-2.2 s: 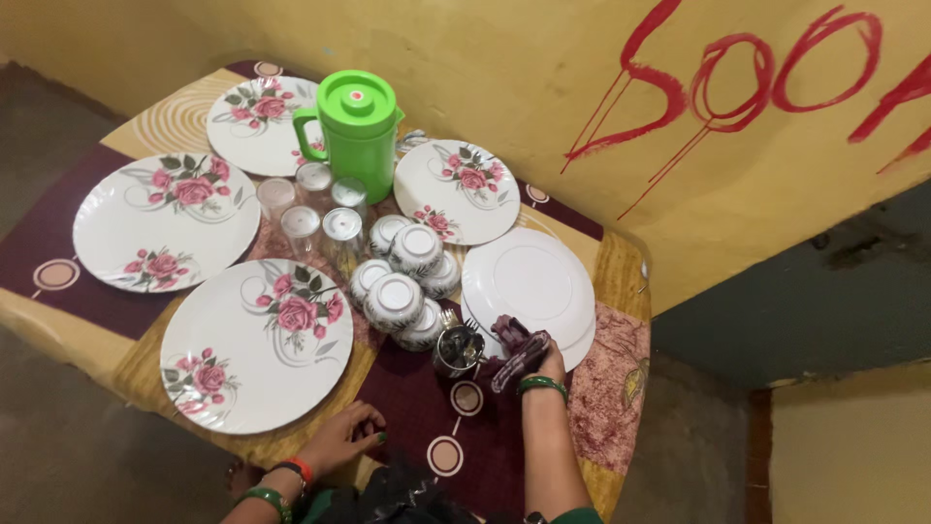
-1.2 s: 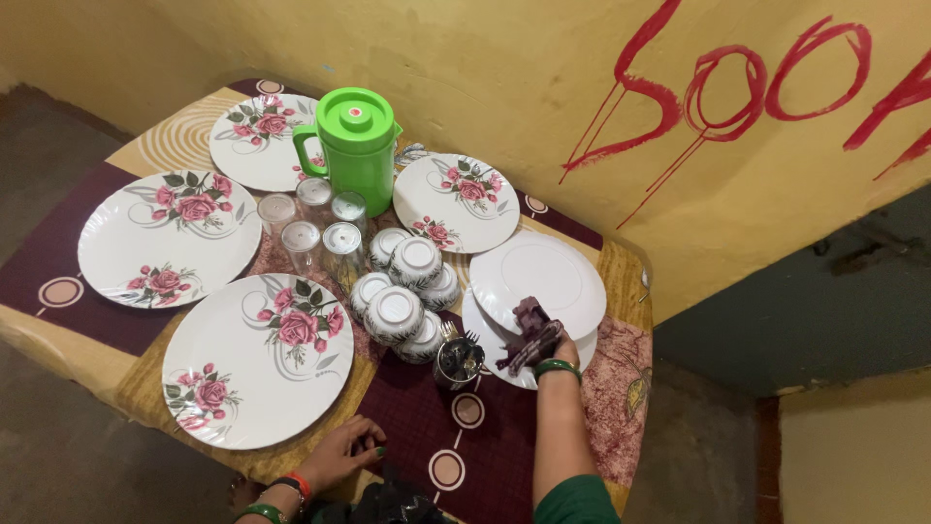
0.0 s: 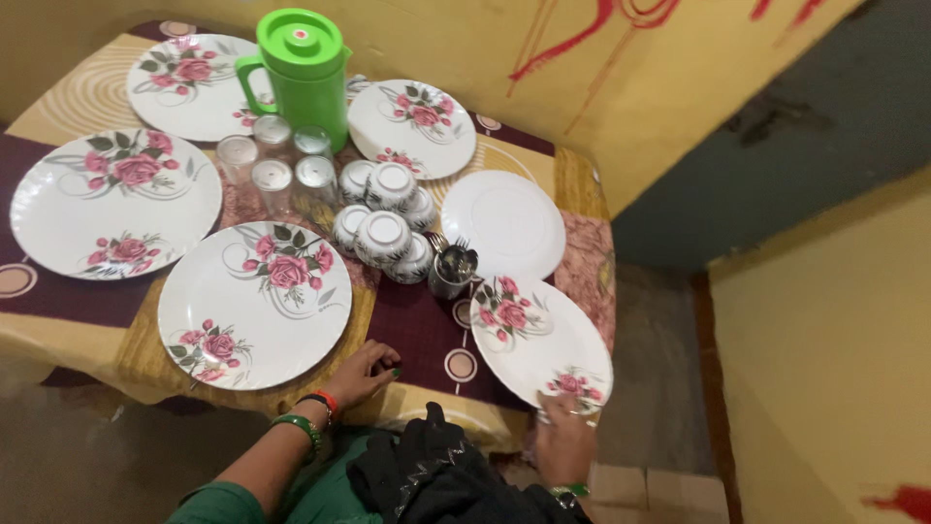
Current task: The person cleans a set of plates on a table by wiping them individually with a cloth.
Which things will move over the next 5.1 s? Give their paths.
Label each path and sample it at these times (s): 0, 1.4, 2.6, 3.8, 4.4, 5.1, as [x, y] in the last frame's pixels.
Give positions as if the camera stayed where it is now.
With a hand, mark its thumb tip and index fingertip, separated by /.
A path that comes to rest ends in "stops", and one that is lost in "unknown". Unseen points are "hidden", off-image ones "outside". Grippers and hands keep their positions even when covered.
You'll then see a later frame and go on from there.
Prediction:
purple checkered cloth: hidden [534, 350] [562, 316] [504, 362] [552, 310] [498, 303]
small white rose-patterned plate: [540, 346] [516, 352] stops
left hand: [393, 374]/[394, 362] [447, 347]/[436, 333] [442, 344]/[443, 342] stops
right hand: [542, 414]/[539, 395] [558, 347]/[569, 307] [531, 330]/[536, 295] [486, 401]/[485, 368] [523, 327]/[530, 298] [481, 330]/[480, 296]

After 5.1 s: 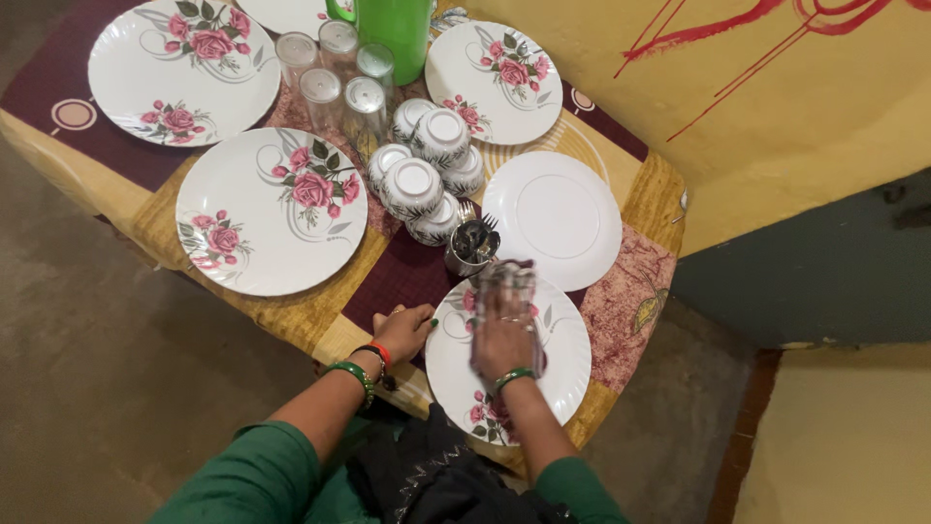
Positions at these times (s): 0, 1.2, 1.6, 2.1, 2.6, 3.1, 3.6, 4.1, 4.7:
purple checkered cloth: [506, 303] [528, 408] [526, 411] [524, 418] [559, 430] [656, 359] [600, 315] [602, 339] [566, 357]
small white rose-patterned plate: [508, 357] [508, 357] [508, 357] [508, 357] [534, 375] [585, 340] [558, 316] [544, 334] [519, 344]
left hand: [431, 324]/[435, 322] [441, 326]/[440, 323] [440, 327]/[441, 322] [440, 330]/[438, 322] [478, 406]/[485, 336] [572, 377]/[581, 364] [566, 359]/[571, 335] [490, 388]/[506, 375] [555, 377]/[556, 348]
right hand: [478, 324]/[491, 288] [505, 461]/[508, 408] [511, 466]/[507, 413] [522, 469]/[508, 431] [566, 462]/[550, 445] [650, 381]/[651, 345] [637, 293]/[612, 306] [636, 310]/[616, 321] [595, 295]/[570, 314]

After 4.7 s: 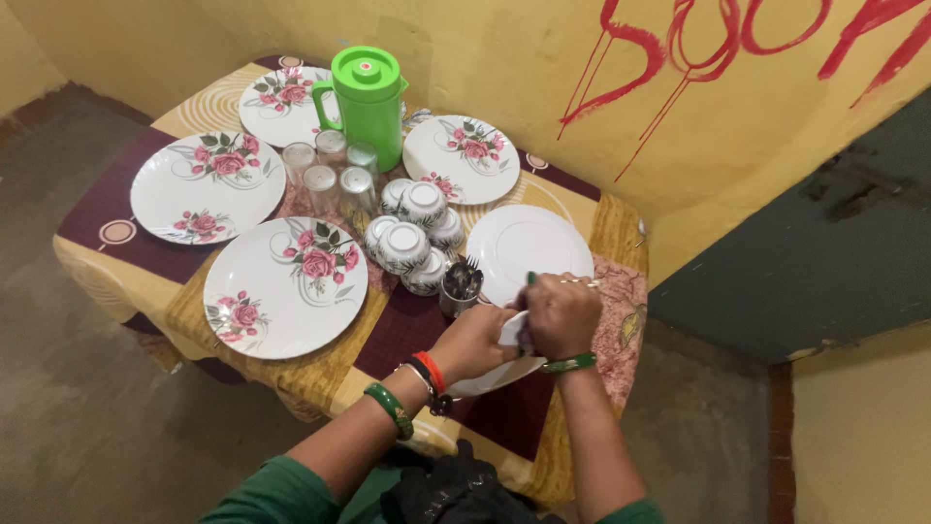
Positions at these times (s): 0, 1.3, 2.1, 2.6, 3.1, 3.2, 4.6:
purple checkered cloth: [527, 332] [553, 330] [517, 331] [553, 308] [518, 288] [525, 282] [559, 359]
small white rose-patterned plate: [502, 354] [519, 359] [493, 359] [504, 334] [504, 324] [501, 324] [528, 346]
left hand: [522, 352]/[520, 331] [492, 388]/[501, 366] [520, 345]/[514, 326] [516, 312]/[511, 298] [490, 269]/[497, 287] [495, 267]/[489, 288] [549, 335]/[555, 318]
right hand: [535, 272]/[526, 299] [581, 293]/[557, 309] [529, 271]/[518, 300] [571, 286]/[570, 272] [479, 305]/[504, 269] [497, 297]/[517, 263] [577, 302]/[566, 294]

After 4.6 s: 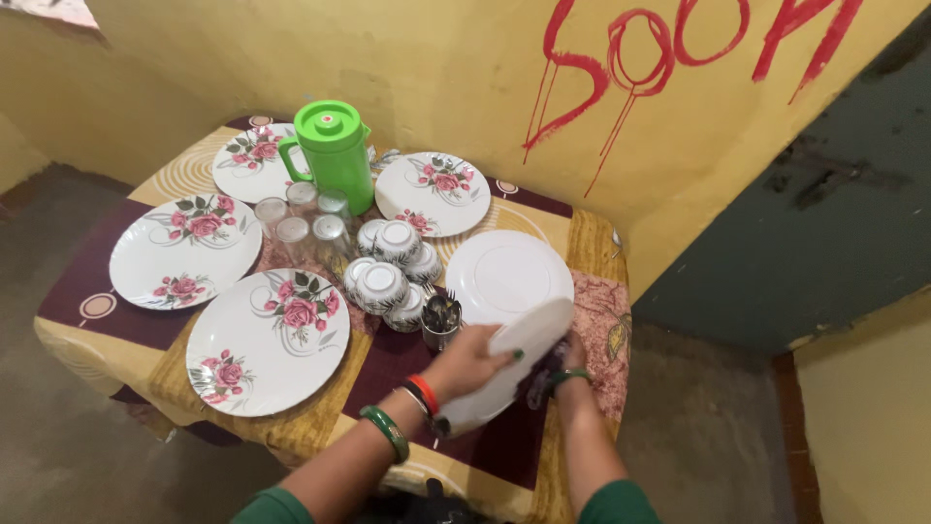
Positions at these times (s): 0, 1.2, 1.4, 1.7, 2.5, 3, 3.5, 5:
purple checkered cloth: [547, 373] [623, 199] [543, 238] [510, 228] [502, 227] [539, 268] [551, 245] [581, 211]
small white rose-patterned plate: [508, 367] [513, 239] [527, 251] [537, 272] [535, 261] [497, 216] [505, 192] [505, 220]
left hand: [524, 353]/[530, 335] [439, 214]/[460, 208] [443, 224]/[470, 224] [464, 234]/[484, 245] [459, 227]/[481, 233] [418, 194]/[438, 229] [434, 172]/[454, 177] [419, 218]/[472, 210]
right hand: [556, 313]/[544, 307] [618, 216]/[630, 175] [510, 270]/[503, 220] [486, 259]/[481, 209] [478, 247]/[485, 196] [512, 283]/[517, 240] [558, 225]/[553, 215] [572, 177]/[600, 132]

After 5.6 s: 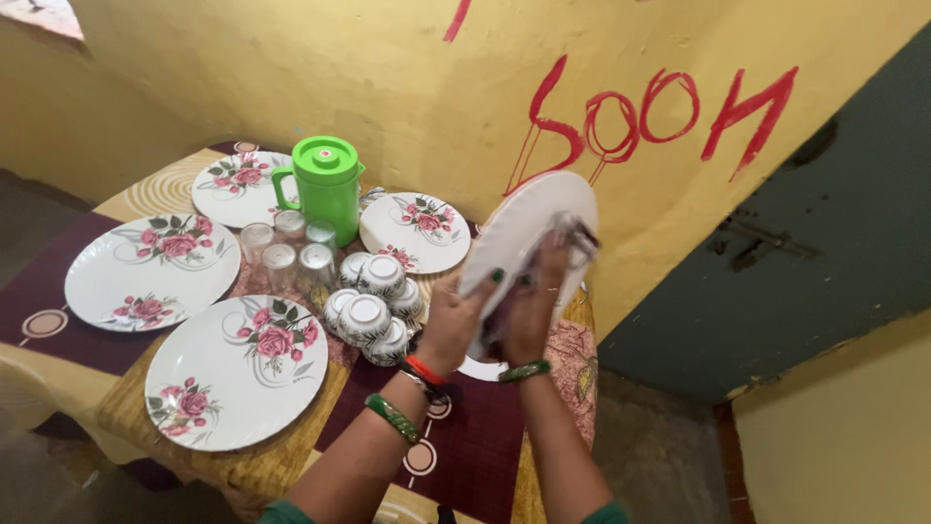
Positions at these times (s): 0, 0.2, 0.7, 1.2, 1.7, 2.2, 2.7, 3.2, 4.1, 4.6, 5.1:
purple checkered cloth: [544, 277] [556, 322] [615, 444] [593, 476] [602, 469] [606, 470] [563, 395] [513, 366] [549, 424] [551, 437] [570, 438]
small white rose-patterned plate: [527, 266] [557, 285] [555, 381] [547, 394] [581, 377] [579, 392] [546, 331] [513, 307] [509, 298] stops
small white rose-patterned plate: [480, 364] [480, 364] [480, 364] [480, 364] [480, 364] [482, 241] [499, 342] [493, 389] [487, 439] [487, 439] [494, 446]
left hand: [491, 277]/[500, 267] [529, 304]/[536, 306] [537, 415]/[565, 406] [486, 421]/[514, 394] [484, 380]/[468, 341] [507, 353]/[480, 307] [511, 452]/[495, 384] [486, 434]/[497, 406] [475, 495]/[483, 412] outside/[479, 432] outside/[484, 446]
right hand: [527, 270]/[550, 228] [588, 285]/[611, 265] [659, 381]/[604, 362] [601, 421]/[589, 416] [624, 418]/[612, 414] [623, 418]/[602, 417] [589, 351]/[578, 351] [532, 321]/[539, 317] [549, 392]/[562, 395] [541, 400]/[554, 408] [561, 411]/[557, 428]

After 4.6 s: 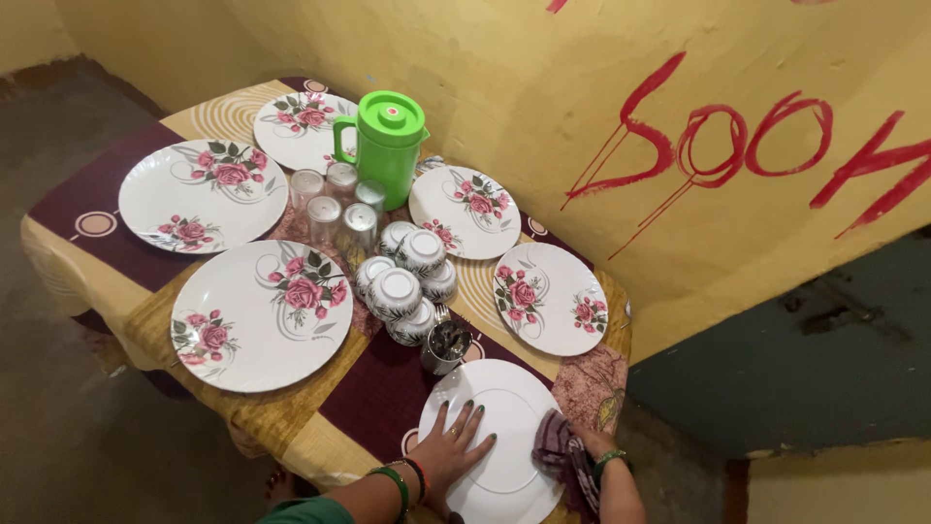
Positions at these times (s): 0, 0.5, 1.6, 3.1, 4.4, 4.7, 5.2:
purple checkered cloth: [563, 453] [583, 462] [583, 519] [464, 394] [470, 378] [537, 390] [460, 393]
small white rose-patterned plate: [493, 442] [502, 448] [523, 420] [494, 417] stops
left hand: [446, 523]/[491, 435] outside/[493, 454] [452, 391]/[464, 396] [428, 385]/[427, 361] stops
right hand: [561, 413]/[572, 424] [580, 432]/[572, 447] [503, 481]/[502, 465] [437, 417]/[441, 378] [451, 386]/[451, 341] [514, 394]/[527, 365] [430, 399]/[439, 364]

